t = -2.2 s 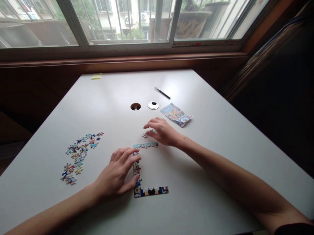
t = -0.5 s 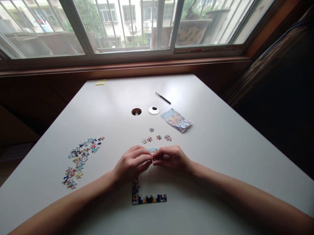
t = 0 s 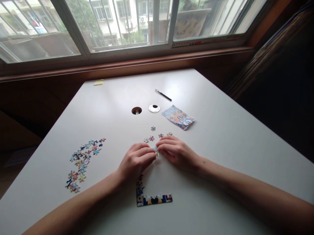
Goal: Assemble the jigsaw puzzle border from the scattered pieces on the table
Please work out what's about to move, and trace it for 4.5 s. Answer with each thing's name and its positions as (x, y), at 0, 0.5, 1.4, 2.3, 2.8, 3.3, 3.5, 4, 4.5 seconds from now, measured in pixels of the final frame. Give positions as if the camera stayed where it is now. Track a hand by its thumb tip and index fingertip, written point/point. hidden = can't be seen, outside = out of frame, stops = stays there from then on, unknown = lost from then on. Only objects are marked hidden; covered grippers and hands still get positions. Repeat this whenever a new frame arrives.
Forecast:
left hand: (154, 157)/(157, 158) (156, 156)/(160, 156) (155, 157)/(162, 154) (146, 143)/(152, 145) (139, 205)/(143, 164) (140, 202)/(143, 163) (140, 202)/(142, 162) (141, 201)/(142, 164) (140, 196)/(141, 163)

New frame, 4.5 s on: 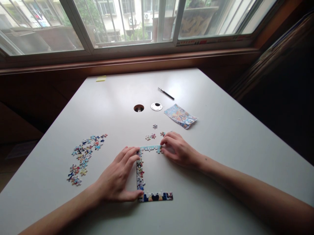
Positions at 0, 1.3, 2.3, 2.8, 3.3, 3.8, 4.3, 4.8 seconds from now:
pale multicolored edge puzzle piece: (148, 138) (148, 138) (147, 135) (161, 139) (160, 158) stops
left hand: (141, 192)/(142, 160) (140, 181)/(141, 159) (141, 181)/(141, 160) (138, 175)/(139, 164) (156, 159)/(158, 156) stops
right hand: (164, 149)/(162, 147) (164, 148)/(162, 145) (147, 134)/(147, 136) (160, 139)/(157, 139) (162, 157)/(161, 155) (163, 159)/(163, 156) (163, 158)/(162, 155) (165, 156)/(163, 154)

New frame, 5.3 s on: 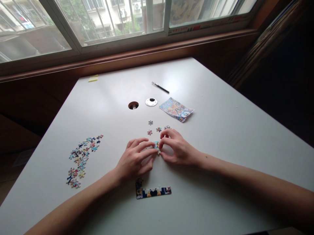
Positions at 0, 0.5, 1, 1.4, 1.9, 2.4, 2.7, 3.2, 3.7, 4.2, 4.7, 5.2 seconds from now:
pinkish multicolored edge puzzle piece: (166, 127) (166, 127) (166, 127) (166, 127) (166, 127) (166, 127) (166, 127) (166, 127) (166, 127) (166, 127) (167, 127) (158, 155)
left hand: (151, 157)/(158, 153) (152, 158)/(158, 153) (152, 159)/(157, 153) (150, 157)/(155, 152) (148, 155)/(152, 154) (141, 154)/(144, 158) (132, 149)/(133, 152) (132, 148)/(132, 151) (133, 147)/(135, 150) (134, 148)/(136, 151) (134, 148)/(135, 151) (152, 162)/(157, 158)
right hand: (163, 152)/(160, 150) (164, 150)/(160, 150) (167, 146)/(161, 152) (170, 142)/(164, 148) (169, 142)/(166, 148) (179, 137)/(180, 142) (184, 131)/(186, 133) (183, 131)/(185, 134) (183, 131)/(184, 134) (180, 129)/(179, 131) (169, 127)/(169, 127) (161, 155)/(161, 155)

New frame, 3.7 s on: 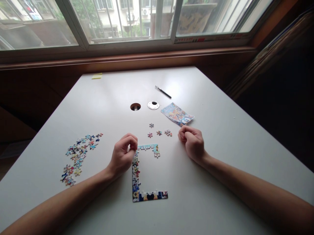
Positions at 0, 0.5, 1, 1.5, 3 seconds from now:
pinkish multicolored edge puzzle piece: (167, 133) (167, 133) (169, 131) (159, 158) (160, 162)
left hand: (134, 149)/(135, 152) (134, 150)/(136, 152) (134, 149)/(136, 153) (152, 165)/(158, 162) (155, 164)/(158, 164)
right hand: (183, 137)/(185, 140) (181, 134)/(179, 136) (170, 131)/(170, 131) (161, 158)/(161, 159) (162, 156)/(160, 158)

